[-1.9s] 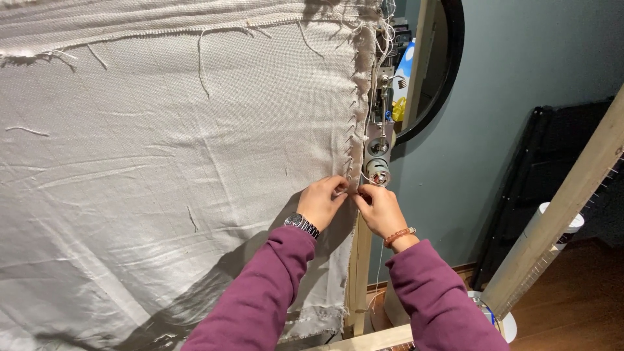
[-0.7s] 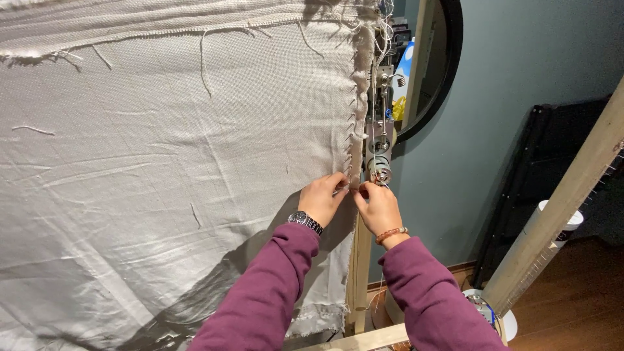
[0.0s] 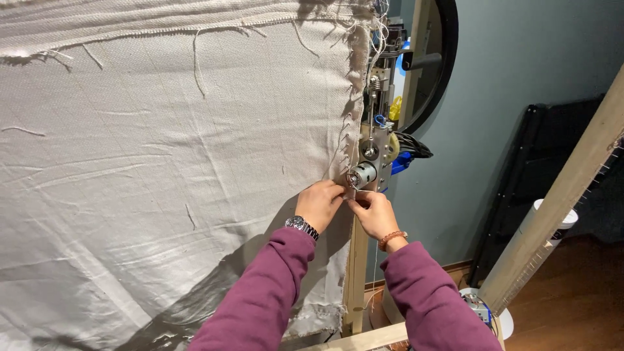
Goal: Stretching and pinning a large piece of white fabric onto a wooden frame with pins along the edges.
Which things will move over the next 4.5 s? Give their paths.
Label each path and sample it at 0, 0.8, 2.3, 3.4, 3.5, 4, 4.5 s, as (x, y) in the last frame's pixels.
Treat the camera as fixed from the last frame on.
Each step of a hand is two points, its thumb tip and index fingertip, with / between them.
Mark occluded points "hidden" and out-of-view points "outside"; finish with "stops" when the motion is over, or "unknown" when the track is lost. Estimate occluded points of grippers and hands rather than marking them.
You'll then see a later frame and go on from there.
left hand: (340, 196)/(342, 194) (339, 199)/(344, 193) (343, 210)/(343, 210) (342, 215)/(341, 211) (342, 215)/(341, 211) (341, 216)/(341, 212) (343, 223)/(345, 221)
right hand: (344, 201)/(348, 197) (352, 202)/(352, 198) (350, 207)/(353, 207) (348, 216)/(351, 216) (349, 218)/(352, 218) (347, 213)/(352, 216) (346, 223)/(352, 222)

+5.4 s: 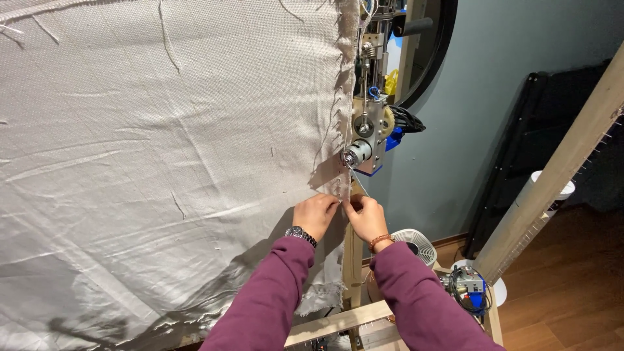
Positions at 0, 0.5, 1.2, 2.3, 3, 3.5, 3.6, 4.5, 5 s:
large white fabric: (171, 156) (171, 158) (170, 162) (173, 168) (174, 171) (175, 170) (175, 171) (176, 175) (176, 179)
left hand: (335, 204)/(337, 201) (334, 209)/(336, 206) (334, 220)/(334, 217) (335, 227)/(333, 225) (335, 230)/(335, 228) (338, 228)/(336, 226) (337, 229)/(336, 227) (335, 230)/(332, 231) (335, 229)/(331, 230)
right hand: (342, 200)/(345, 202) (342, 208)/(345, 209) (340, 218)/(343, 221) (340, 221)/(344, 222) (341, 229)/(344, 227) stops

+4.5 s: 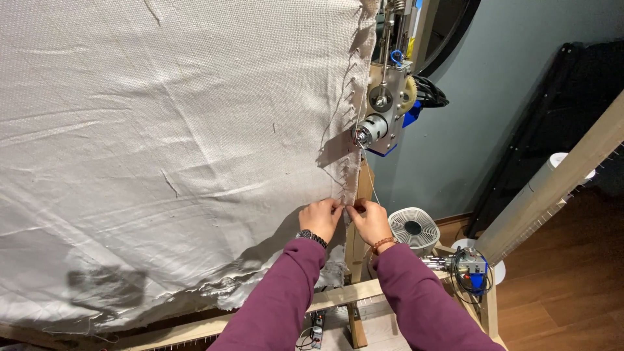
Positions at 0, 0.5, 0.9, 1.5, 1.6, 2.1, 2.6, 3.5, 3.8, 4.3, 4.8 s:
large white fabric: (171, 145) (171, 150) (173, 154) (173, 153) (172, 153) (174, 151) (172, 155) (174, 155) (175, 156) (176, 158) (172, 166)
left hand: (339, 209)/(335, 209) (339, 207)/(335, 208) (341, 212)/(344, 208) (338, 214)/(346, 207) (338, 213)/(345, 207) (339, 214)/(336, 208) (339, 218)/(343, 215) (341, 225)/(343, 224) (341, 226)/(344, 223) (340, 229)/(339, 225) (340, 231)/(337, 229)
right hand: (348, 207)/(352, 206) (345, 209)/(349, 209) (340, 219)/(346, 213) (345, 213)/(347, 212) (345, 213)/(348, 213) (345, 214)/(349, 215) (342, 223)/(346, 222) (342, 233)/(346, 230) stops

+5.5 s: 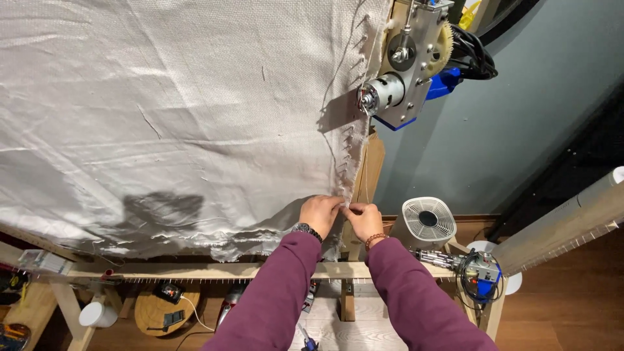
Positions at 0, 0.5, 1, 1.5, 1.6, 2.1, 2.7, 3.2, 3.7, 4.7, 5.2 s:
large white fabric: (168, 119) (148, 127) (175, 149) (202, 181) (203, 186) (210, 196) (208, 187) stops
left hand: (335, 204)/(343, 199) (322, 219)/(327, 212) (320, 218)/(319, 214) (321, 218)/(322, 215) (320, 218)/(322, 214) (325, 214)/(328, 207) (328, 201)/(328, 198) stops
right hand: (341, 208)/(345, 205) (330, 218)/(332, 215) (327, 219)/(328, 219) (328, 222)/(326, 220) (327, 221)/(326, 220) (334, 212)/(334, 210) (328, 210)/(331, 205) (332, 206)/(335, 202) (329, 208)/(333, 202) stops

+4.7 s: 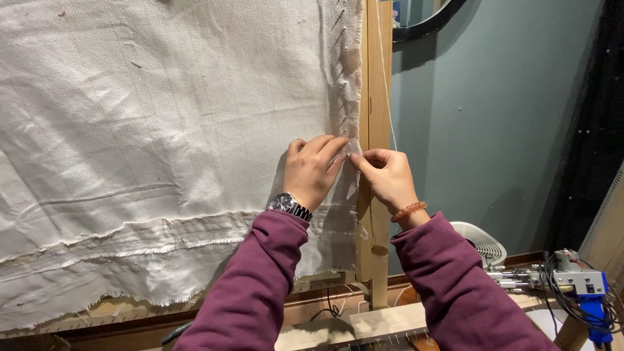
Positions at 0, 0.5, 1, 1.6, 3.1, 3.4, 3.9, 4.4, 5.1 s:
large white fabric: (174, 131) (172, 135) (172, 138) (173, 141) (174, 143) (175, 143) (171, 142) (177, 144) (185, 148)
left hand: (342, 157)/(345, 140) (343, 160)/(345, 150) (343, 163)/(345, 150) (342, 174)/(340, 165) (345, 175)/(346, 163) (343, 179)/(347, 162) (342, 179)/(345, 163) (342, 183)/(344, 175) (346, 185)/(347, 173)
right hand: (352, 157)/(353, 160) (348, 171)/(351, 174) (352, 171)/(351, 175) (349, 169)/(352, 171) (349, 182)/(350, 186) (351, 180)/(353, 182) (350, 178)/(356, 180) (346, 193)/(349, 192) (353, 193)/(355, 195)

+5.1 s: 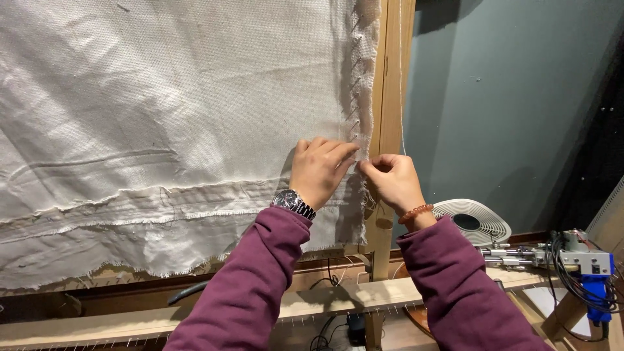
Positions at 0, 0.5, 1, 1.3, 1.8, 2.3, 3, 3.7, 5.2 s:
large white fabric: (178, 114) (176, 115) (176, 115) (177, 117) (177, 118) (173, 118) (172, 119) (174, 121) (167, 123)
left hand: (354, 159)/(355, 146) (348, 164)/(350, 157) (350, 164)/(354, 158) (350, 169)/(355, 157) (348, 170)/(355, 156) (347, 170)/(353, 158) (346, 172)/(352, 158) (350, 174)/(352, 168) (344, 184)/(348, 169)
right hand: (360, 168)/(362, 170) (356, 177)/(357, 179) (358, 177)/(359, 181) (358, 173)/(359, 177) (357, 172)/(355, 172) (361, 174)/(359, 176) (353, 185)/(356, 183) (357, 187)/(355, 187) (353, 186)/(358, 188)

